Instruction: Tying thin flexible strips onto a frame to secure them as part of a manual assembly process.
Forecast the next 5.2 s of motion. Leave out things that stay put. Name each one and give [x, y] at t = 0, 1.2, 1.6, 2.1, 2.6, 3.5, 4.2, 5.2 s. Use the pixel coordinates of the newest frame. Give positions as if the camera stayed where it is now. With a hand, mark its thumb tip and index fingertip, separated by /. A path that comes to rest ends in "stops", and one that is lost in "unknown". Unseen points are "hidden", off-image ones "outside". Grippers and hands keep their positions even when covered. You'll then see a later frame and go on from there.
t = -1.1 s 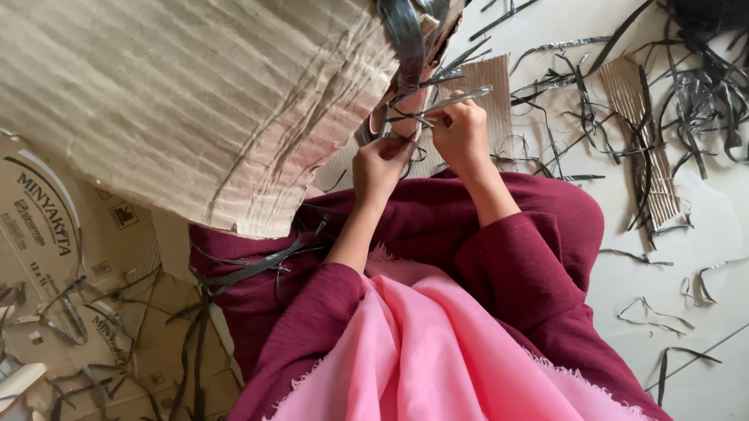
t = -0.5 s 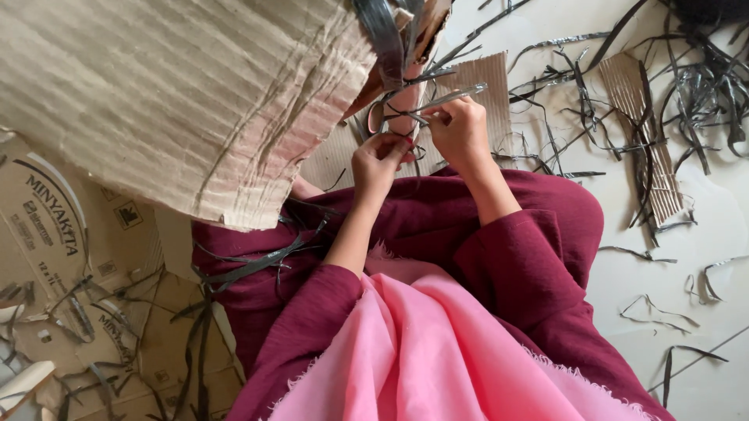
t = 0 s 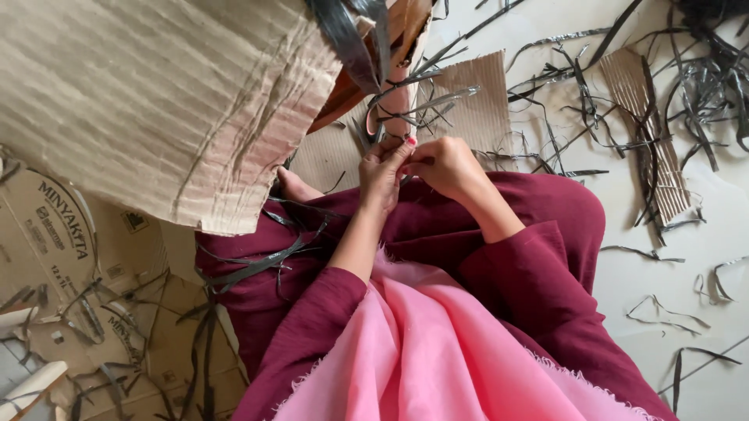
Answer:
left hand: [413, 139]/[401, 141] [412, 148]/[403, 143] [403, 152]/[398, 144] [402, 147]/[396, 138] [404, 148]/[398, 140] [396, 149]/[392, 148] [372, 141]/[359, 140] [360, 186]/[353, 176]
right hand: [412, 166]/[412, 163] [415, 142]/[410, 133] [407, 145]/[407, 135] [415, 140]/[404, 143] [414, 141]/[403, 144] [411, 163]/[415, 160] [424, 141]/[431, 143] [427, 147]/[430, 152]

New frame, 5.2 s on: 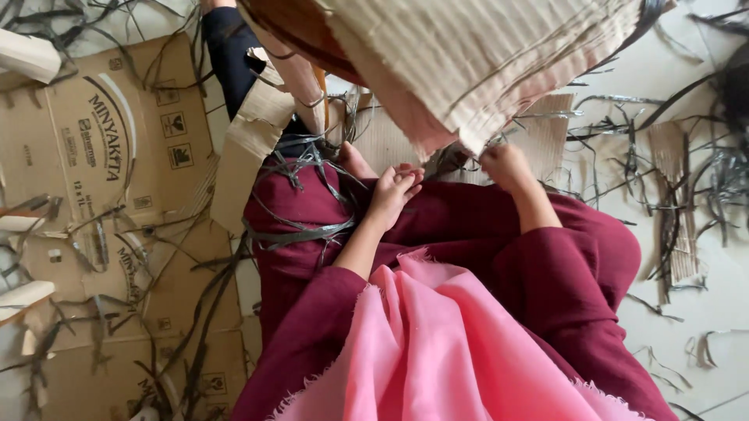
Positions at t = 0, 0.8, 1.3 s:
left hand: [414, 176]/[409, 166] [420, 162]/[419, 152] [440, 177]/[440, 167]
right hand: [482, 158]/[482, 163] [404, 173]/[404, 170] [282, 194]/[277, 173]

